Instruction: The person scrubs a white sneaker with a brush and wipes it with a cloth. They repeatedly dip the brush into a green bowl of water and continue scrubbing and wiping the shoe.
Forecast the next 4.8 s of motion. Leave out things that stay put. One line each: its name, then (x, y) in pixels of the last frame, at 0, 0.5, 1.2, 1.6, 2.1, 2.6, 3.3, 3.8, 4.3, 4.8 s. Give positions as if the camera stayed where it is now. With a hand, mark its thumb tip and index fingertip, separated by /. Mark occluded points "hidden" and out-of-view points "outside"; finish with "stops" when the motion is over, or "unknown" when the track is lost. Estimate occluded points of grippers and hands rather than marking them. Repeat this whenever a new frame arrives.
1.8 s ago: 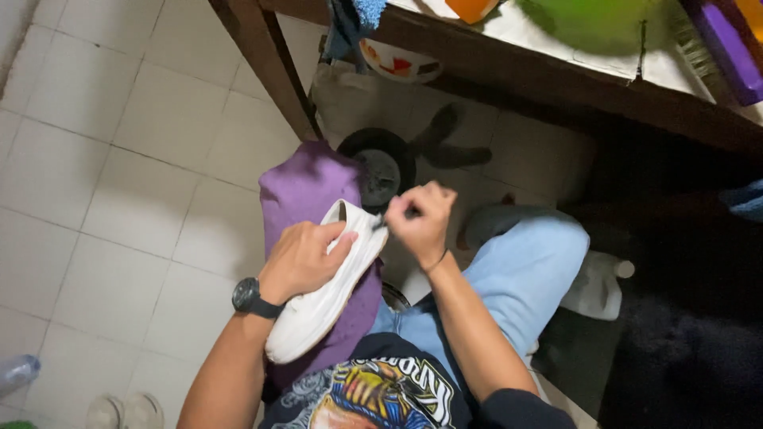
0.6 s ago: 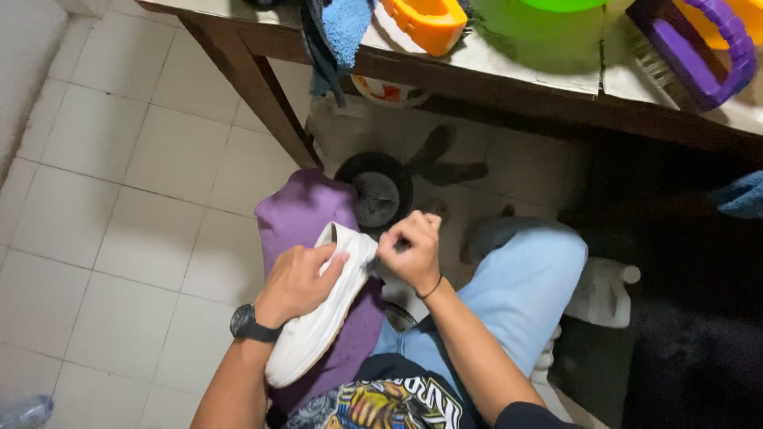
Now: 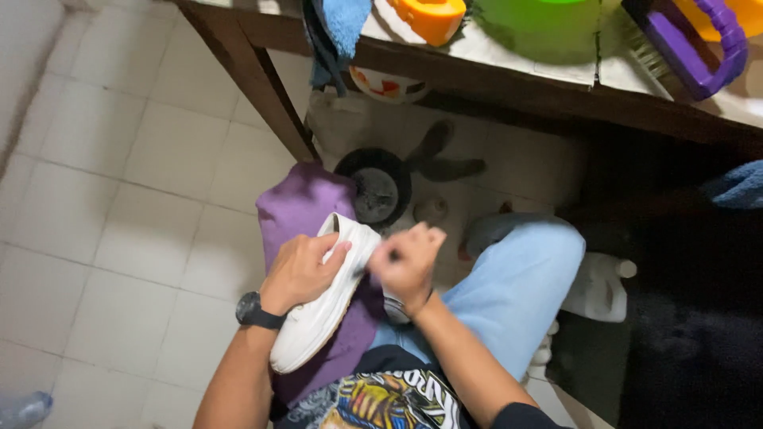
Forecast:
white sneaker: (325, 293) (327, 281) (326, 281) (328, 282) (332, 280) (328, 281) (312, 277) (307, 259) (364, 299) (255, 265)
small black brush: (384, 259) (364, 292) (377, 262) (332, 335) (327, 341) (349, 310) outside outside stops
blue cloth: (737, 186) (737, 186) (737, 186) (737, 186) (737, 186) (737, 186) (737, 186) outside (382, 238) (340, 280)
left hand: (346, 245)/(329, 263) (343, 238)/(331, 254) (342, 238)/(333, 251) (342, 237)/(337, 248) (346, 235)/(343, 246) (340, 238)/(338, 249) (302, 245)/(306, 255) (297, 268)/(293, 267) (393, 337)/(371, 339) (262, 294)/(268, 272)
right hand: (379, 244)/(390, 260) (365, 268)/(374, 282) (369, 257)/(372, 274) (339, 295)/(349, 312) (335, 313)/(341, 327) (348, 299)/(355, 313) outside outside (364, 284)/(345, 244) (357, 317)/(319, 295)

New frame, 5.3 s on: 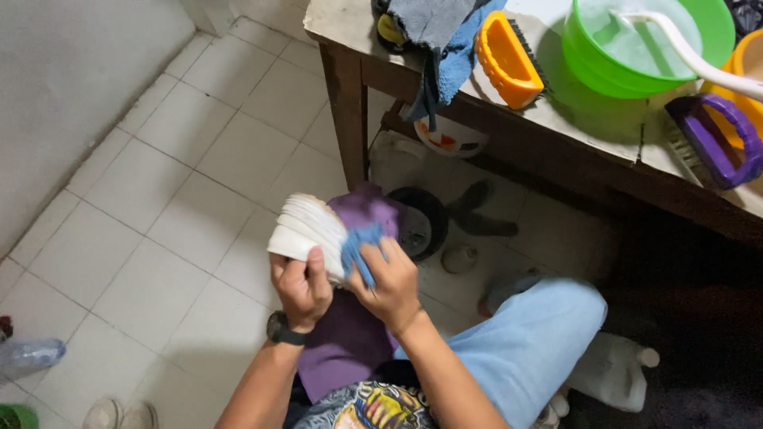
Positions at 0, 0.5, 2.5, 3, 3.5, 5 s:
white sneaker: (312, 236) (307, 233) hidden (377, 248) (391, 251) (388, 284)
small black brush: hidden hidden outside outside (522, 251) (471, 272)
blue cloth: (362, 250) (366, 258) outside stops
left hand: (321, 249)/(319, 240) (312, 232)/(301, 228) unknown
right hand: (357, 261)/(362, 253) (364, 272)/(376, 262) outside outside (567, 270)/(542, 249) (458, 260)/(473, 280)

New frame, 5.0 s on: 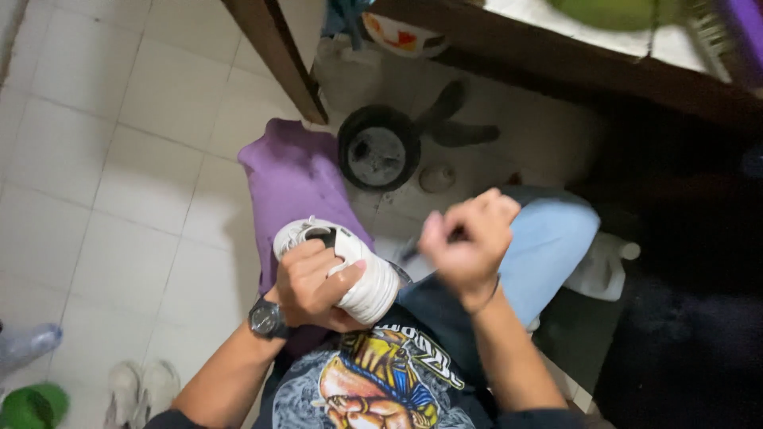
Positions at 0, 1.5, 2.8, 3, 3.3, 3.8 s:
white sneaker: (340, 268) (329, 279) (350, 232) (354, 219) stops
small black brush: (435, 242) (389, 255) (426, 251) (430, 239) (444, 226) (431, 231)
left hand: (369, 319)/(365, 268) (347, 342)/(354, 289) (411, 265)/(388, 234) (418, 255)/(393, 217) (415, 246)/(393, 210) (416, 243)/(394, 204)
right hand: (421, 224)/(440, 245) (376, 240)/(393, 253) (428, 229)/(439, 250) (436, 220)/(443, 239) (452, 210)/(455, 227) (451, 207)/(450, 227)

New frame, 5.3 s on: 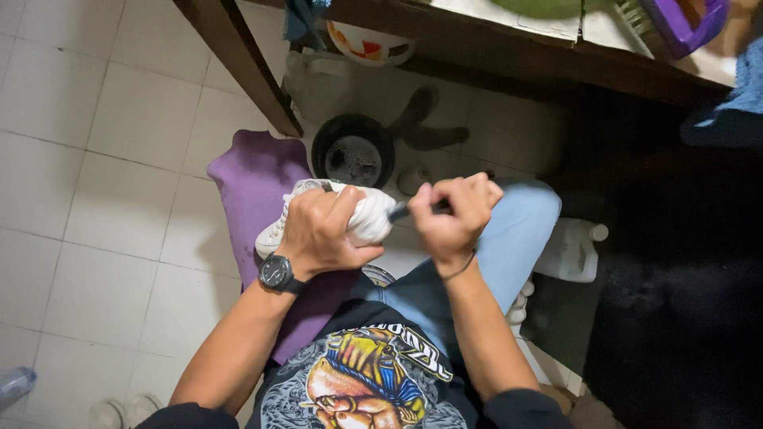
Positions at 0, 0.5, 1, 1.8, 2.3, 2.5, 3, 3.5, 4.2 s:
white sneaker: (328, 218) (324, 252) (312, 275) (304, 286) (307, 281) (308, 278) (310, 272) (318, 262) (324, 258)
small black brush: (423, 209) (392, 257) (367, 268) (349, 257) (367, 265) (372, 267) (380, 266) (396, 248) (407, 247)
left hand: (389, 241)/(356, 205) (372, 298)/(348, 250) (336, 337)/(332, 297) (308, 311)/(316, 300) (317, 312)/(320, 293) (326, 323)/(330, 287) (339, 333)/(334, 274) (352, 314)/(344, 258) (372, 294)/(343, 254)
right hand: (420, 191)/(429, 212) (383, 217)/(398, 235) (343, 256)/(364, 265) (326, 250)/(346, 259) (346, 253)/(363, 267) (355, 249)/(373, 263) (372, 248)/(389, 265) (389, 235)/(402, 253) (397, 234)/(409, 257)

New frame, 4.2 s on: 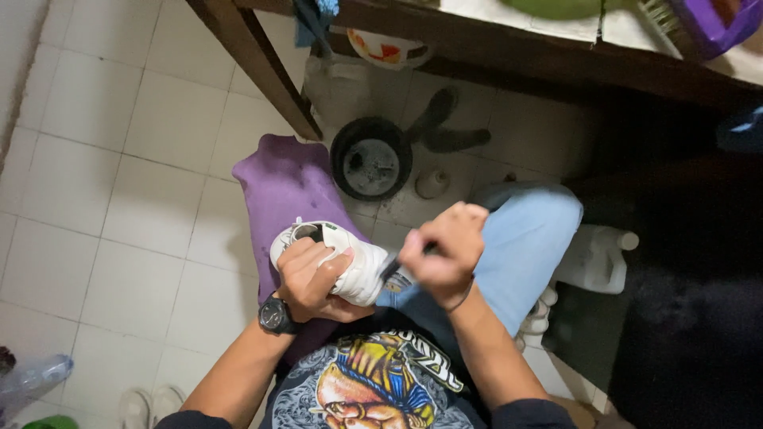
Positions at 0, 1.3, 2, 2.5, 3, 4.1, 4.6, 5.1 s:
white sneaker: (331, 261) (286, 233) (337, 211) (372, 265) (360, 271) (382, 300) (335, 245) (292, 243)
small black brush: (414, 254) outside outside stops
blue cloth: (744, 129) (744, 129) (742, 154) (429, 214) (418, 259) hidden (428, 231) outside
left hand: (378, 299)/(351, 257) (323, 258)/(247, 195) (354, 247)/(317, 227) (384, 297)/(370, 276) (399, 311)/(365, 305) (372, 377)/(366, 350) (367, 282)/(351, 188) (333, 267)/(298, 195)
right hand: (406, 240)/(417, 263) outside (708, 210)/(762, 216) (436, 227)/(421, 225) (450, 311)/(413, 270) (405, 245)/(402, 225) (432, 258)/(441, 251) outside

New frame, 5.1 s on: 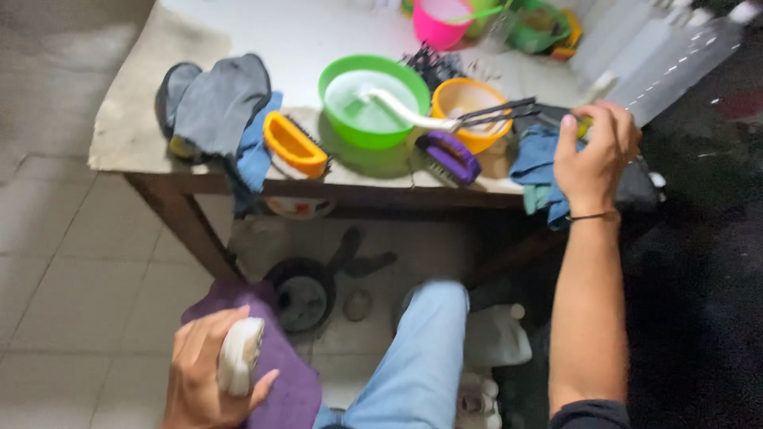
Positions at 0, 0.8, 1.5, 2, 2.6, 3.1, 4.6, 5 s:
white sneaker: (240, 355) (242, 350) (245, 341) (250, 348) (247, 352) (241, 357) (259, 330) (250, 331)
small black brush: (496, 110) (502, 112) (329, 323) (316, 357) (329, 328) (323, 333) (332, 321) (320, 283)
left hand: (277, 372)/(244, 312) (263, 360)/(247, 308) (297, 363)/(286, 309) (300, 366)/(292, 317) (295, 379)/(291, 328) (282, 394)/(284, 342) (303, 350)/(297, 304) (278, 354)/(276, 301)
right hand: (562, 123)/(570, 117) (514, 103)/(512, 105) (321, 302)/(339, 317) (323, 312)/(333, 329) (324, 310)/(338, 324) (312, 317)/(331, 329) (335, 287)/(345, 309) (325, 270)/(335, 292)

